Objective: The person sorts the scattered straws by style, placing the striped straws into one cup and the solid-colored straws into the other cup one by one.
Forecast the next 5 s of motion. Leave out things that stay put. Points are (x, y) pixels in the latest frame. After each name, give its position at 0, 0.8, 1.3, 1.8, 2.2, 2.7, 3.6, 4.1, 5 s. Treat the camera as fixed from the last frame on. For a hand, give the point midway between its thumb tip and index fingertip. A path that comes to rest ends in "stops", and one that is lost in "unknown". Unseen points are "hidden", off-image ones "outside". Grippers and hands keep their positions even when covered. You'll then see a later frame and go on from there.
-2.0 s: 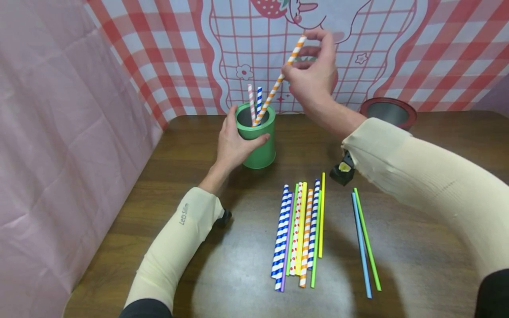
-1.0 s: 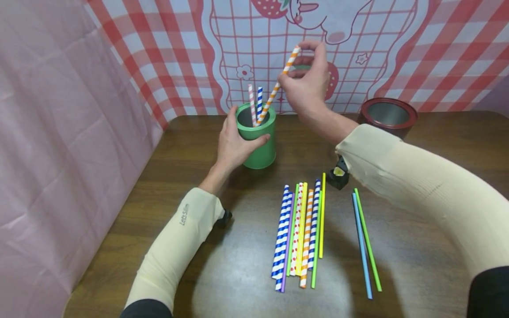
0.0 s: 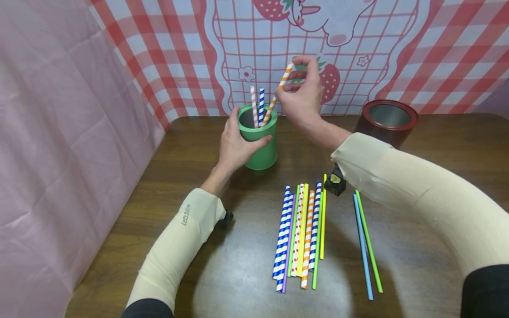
orange and white striped straw: (277, 95) (274, 100) (271, 102) (269, 103) (268, 104) (264, 109) stops
right hand: (290, 78) (284, 88) (279, 91) (277, 94) (276, 95) (277, 95) (279, 101) (279, 112) (286, 133)

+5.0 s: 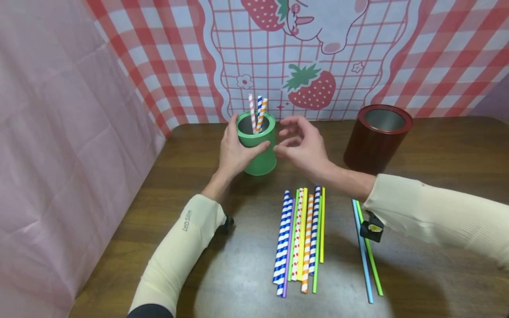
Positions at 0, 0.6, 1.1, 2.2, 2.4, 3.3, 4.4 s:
right hand: (283, 137) (291, 150) (296, 158) (311, 177) (314, 180) (316, 187) (312, 192)

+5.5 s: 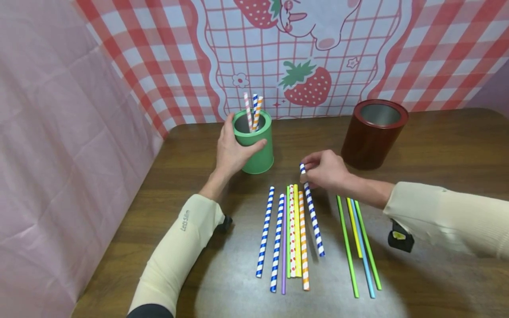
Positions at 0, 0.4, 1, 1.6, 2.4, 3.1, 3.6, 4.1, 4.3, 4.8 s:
navy and white striped straw: (313, 210) (305, 199) (298, 185) (288, 167) (274, 144) (267, 123) (266, 107) (267, 96) (267, 92) (271, 88)
right hand: (305, 170) (302, 158) (298, 144) (292, 124) (284, 103) (283, 81) (285, 68) (289, 59) (292, 58) (295, 58)

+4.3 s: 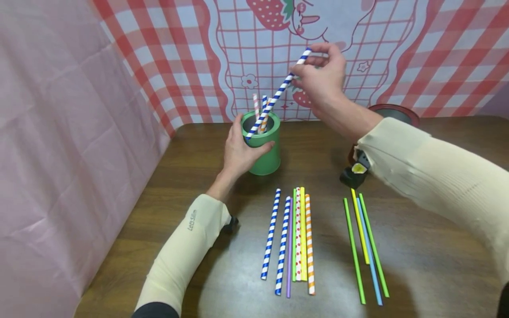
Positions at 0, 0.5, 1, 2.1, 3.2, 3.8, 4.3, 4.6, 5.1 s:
navy and white striped straw: (278, 94) (282, 90) (280, 89) (275, 105) (273, 115) stops
right hand: (304, 60) (307, 61) (304, 62) (284, 89) (284, 106) (289, 112) (296, 133) (298, 149) (303, 164)

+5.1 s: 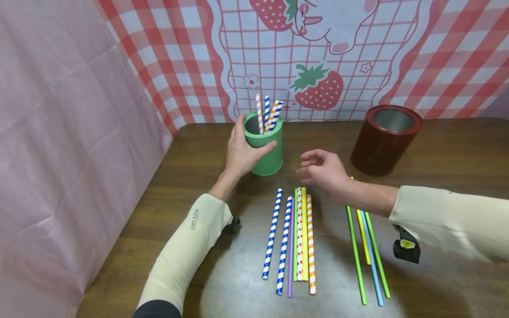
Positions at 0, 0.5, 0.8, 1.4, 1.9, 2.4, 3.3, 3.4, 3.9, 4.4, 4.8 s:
orange and white striped straw: (311, 244) (311, 244) (311, 244) (312, 244) (317, 245) (317, 240) (303, 216) (300, 210) (290, 189) (283, 172) (282, 154)
right hand: (305, 164) (311, 178) (311, 188) (311, 201) (313, 203) (312, 198) (301, 168) (300, 163) (297, 145) (296, 129) (300, 114)

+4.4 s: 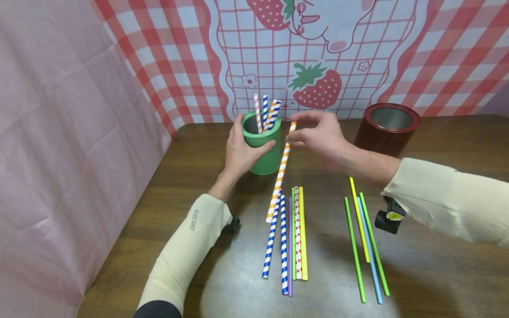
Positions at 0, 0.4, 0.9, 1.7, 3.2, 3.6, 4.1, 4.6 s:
orange and white striped straw: (282, 171) (280, 153) (278, 138) (282, 114) (287, 91) (281, 95) (272, 101) (262, 110)
right hand: (294, 128) (298, 113) (298, 99) (306, 80) (315, 62) (305, 67) (287, 80) (268, 94)

